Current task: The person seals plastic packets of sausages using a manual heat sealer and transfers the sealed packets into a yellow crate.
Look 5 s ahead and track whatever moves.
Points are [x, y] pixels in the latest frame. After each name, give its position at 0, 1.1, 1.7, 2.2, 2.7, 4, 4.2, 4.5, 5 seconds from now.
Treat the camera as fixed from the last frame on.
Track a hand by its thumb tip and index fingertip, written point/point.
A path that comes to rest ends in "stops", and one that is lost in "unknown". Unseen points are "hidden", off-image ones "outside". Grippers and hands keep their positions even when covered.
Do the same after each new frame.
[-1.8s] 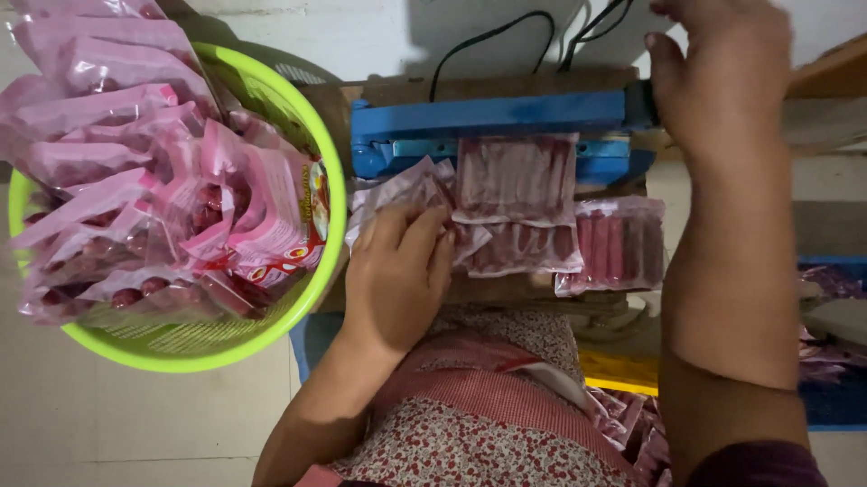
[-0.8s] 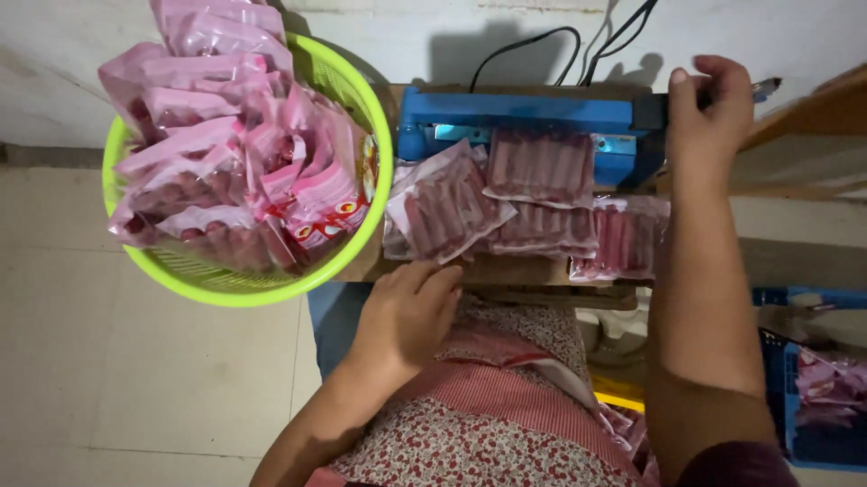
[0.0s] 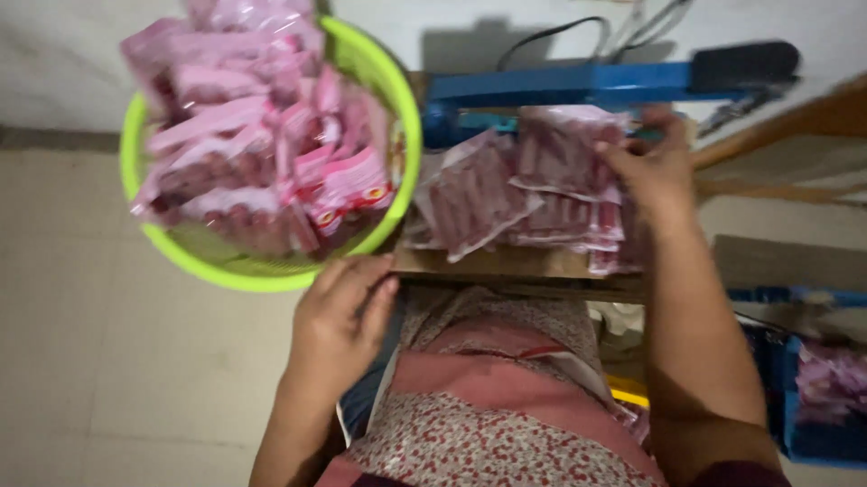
pink sausage packet: [569, 152] [648, 224] [673, 226] stops
pink sausage packet: hidden [331, 172] [345, 143] [564, 198] [572, 208] [554, 160] [558, 156] stops
left hand: [391, 281]/[394, 264] [356, 186]/[330, 149] [352, 150]/[349, 168] [620, 221]/[598, 229] [554, 211]/[545, 187] [532, 130]/[515, 130] [557, 159]/[549, 128] [545, 156]/[518, 123] [554, 204]/[543, 172]
right hand: [602, 137]/[643, 115] [677, 225]/[722, 190] [576, 238]/[610, 183] [544, 200]/[544, 179] [622, 191]/[617, 181] [610, 99]/[613, 133] [615, 106]/[627, 133] [704, 110]/[707, 106] [726, 21]/outside

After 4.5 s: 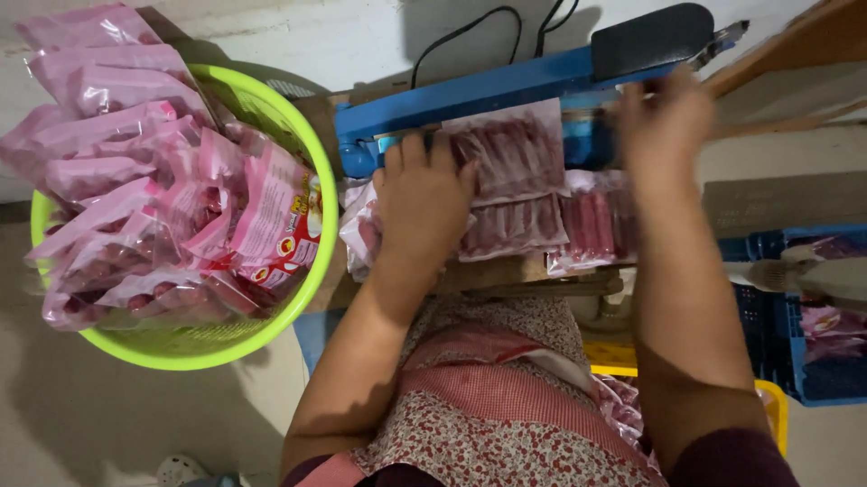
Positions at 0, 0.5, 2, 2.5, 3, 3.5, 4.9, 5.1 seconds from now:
blue heat sealer arm with black handle: [526, 80] [528, 79] [516, 101] [517, 77] stops
pink sausage packet: [507, 152] [505, 157] [505, 157] [501, 152] [521, 155] [602, 218] [590, 222] [582, 228]
left hand: [474, 167]/[440, 137] [482, 226]/[462, 195] [407, 322]/[411, 315] [414, 314]/[413, 308] [409, 317]/[410, 312] [406, 317]/[409, 312] [137, 322]/[90, 294] [132, 317]/[118, 314]
right hand: [633, 86]/[635, 83] outside [612, 56]/[633, 37] [546, 153]/[587, 124] [541, 160]/[579, 117] [624, 223]/[658, 189] [586, 258]/[610, 214] [566, 268]/[575, 219]

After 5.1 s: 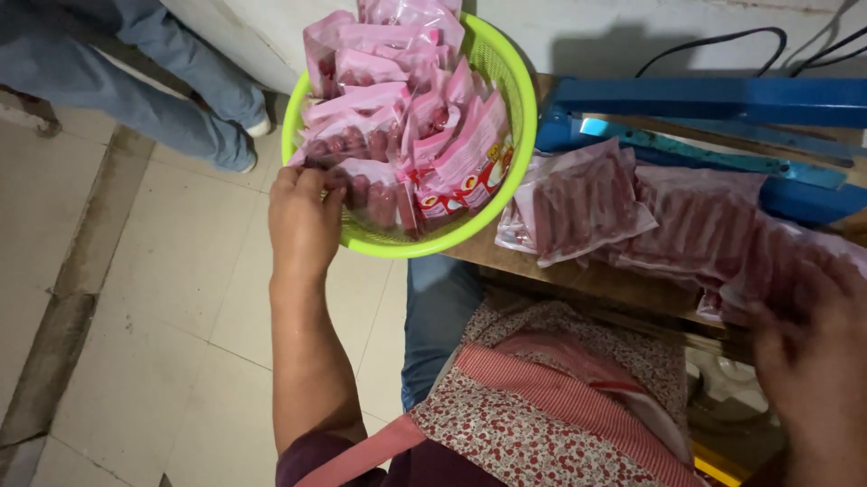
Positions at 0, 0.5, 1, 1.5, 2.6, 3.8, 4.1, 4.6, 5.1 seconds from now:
blue heat sealer arm with black handle: [759, 100] [759, 100] [759, 100] [759, 100] [759, 100] [759, 100] [759, 100] [814, 91] [730, 125]
pink sausage packet: [368, 193] [379, 195] [366, 193] [552, 257] [665, 255] [722, 174] [732, 167] [719, 176] [719, 176]
left hand: [339, 190]/[331, 183] [349, 189]/[338, 187] [339, 194]/[325, 203] [541, 242]/[518, 251] [637, 223]/[634, 199] [704, 197]/[702, 150] [703, 177]/[698, 138] [707, 225]/[714, 203] [718, 289]/[726, 262]
right hand: [761, 306]/[798, 259] [695, 309]/[725, 263] [593, 329]/[597, 268] [561, 271]/[567, 223] [744, 254]/[738, 252] [781, 128]/[807, 149] outside outside outside

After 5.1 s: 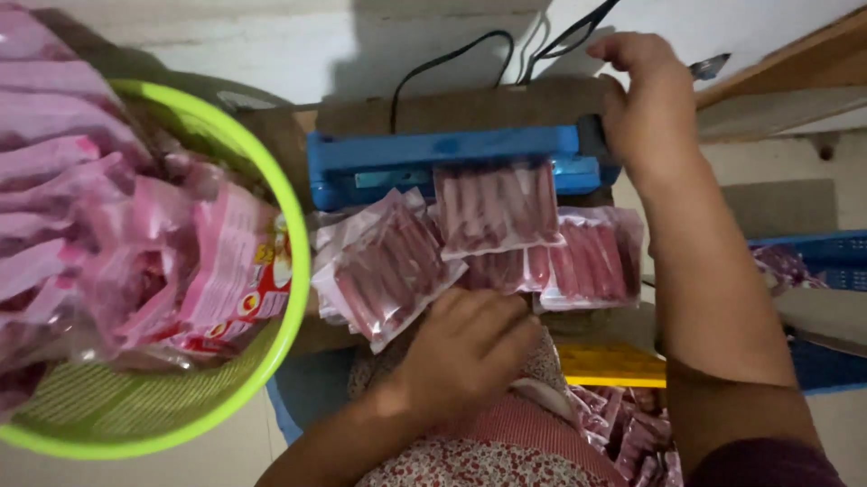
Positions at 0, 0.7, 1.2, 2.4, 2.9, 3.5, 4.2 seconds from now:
blue heat sealer arm with black handle: [494, 143] [500, 138] [530, 132] [514, 142] stops
pink sausage packet: [499, 207] [499, 207] [499, 207] [544, 246] [567, 299] [627, 267] [628, 286]
left hand: [535, 346]/[533, 319] [531, 414]/[527, 393] [458, 402]/[464, 383] [439, 370]/[440, 345] [529, 270]/[523, 255] [584, 321]/[576, 292] [583, 309]/[556, 303]
right hand: [619, 82]/[597, 45] [621, 71]/[620, 49] [663, 91]/[678, 69] [552, 271]/[573, 223] [625, 266]/[622, 271] [654, 242]/[641, 229] [643, 294]/[640, 251]

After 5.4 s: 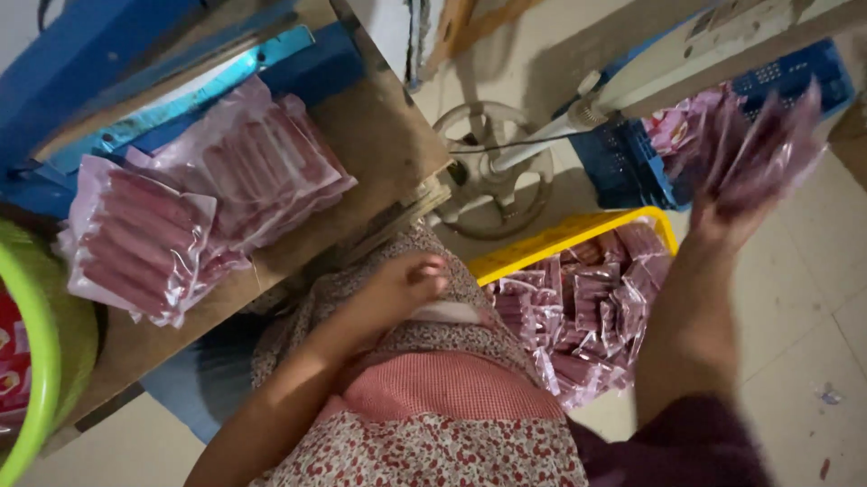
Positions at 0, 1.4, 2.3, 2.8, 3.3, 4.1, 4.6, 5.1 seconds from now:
stack of pink sausage packets: [142, 241] [139, 241] [170, 317] [264, 345] [432, 253] hidden hidden hidden
left hand: [444, 283]/[448, 266] [155, 268]/[87, 269] [212, 346]/[158, 327] [309, 389]/[243, 347] [390, 321]/[370, 258] [333, 336]/[325, 299] [184, 448]/[160, 400] outside
right hand: [780, 188]/[766, 153] [242, 293]/[234, 260] [229, 275]/[224, 289] [325, 337]/[349, 357] [496, 269]/[449, 243] [547, 196]/[535, 197] [484, 254]/[439, 242] [344, 355]/[308, 336]

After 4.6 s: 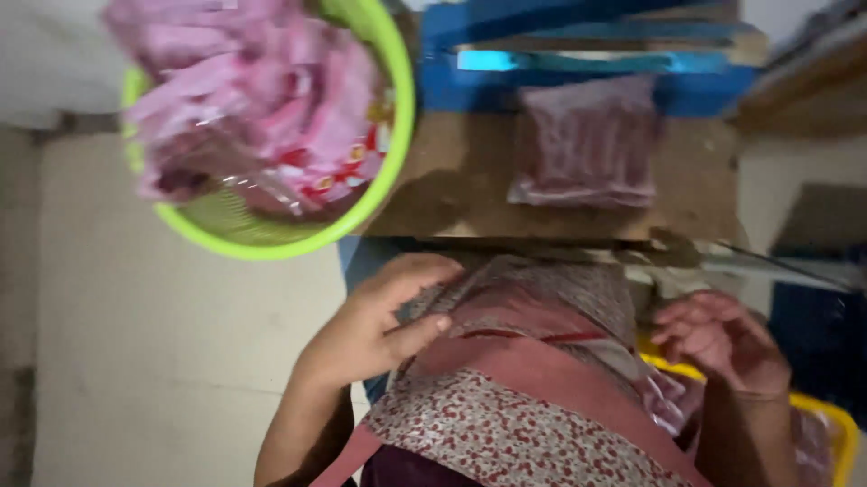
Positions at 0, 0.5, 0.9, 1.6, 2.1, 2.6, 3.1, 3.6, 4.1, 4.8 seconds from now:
blue heat sealer arm with black handle: [596, 11] [596, 11] [596, 11] [596, 11] [596, 11] [596, 11] [596, 11] [596, 11] [616, 15] [605, 23]
pink sausage packet: hidden [312, 147] [333, 111] [591, 187] [620, 176] [608, 95] [615, 80] [604, 85] stops
left hand: [445, 318]/[455, 272] [338, 152]/[313, 159] [340, 127]/[334, 137] [536, 179]/[501, 101] [559, 150]/[567, 143] [553, 46]/[544, 64] [576, 75]/[560, 43] [528, 112]/[512, 79] [505, 171]/[504, 148] [486, 183]/[480, 181]
right hand: [750, 345]/[696, 302] [544, 332]/[514, 295] [502, 298]/[479, 249] [574, 208]/[591, 167] [680, 148]/[667, 167] [671, 41]/[669, 51] [675, 31]/[680, 48] outside outside outside

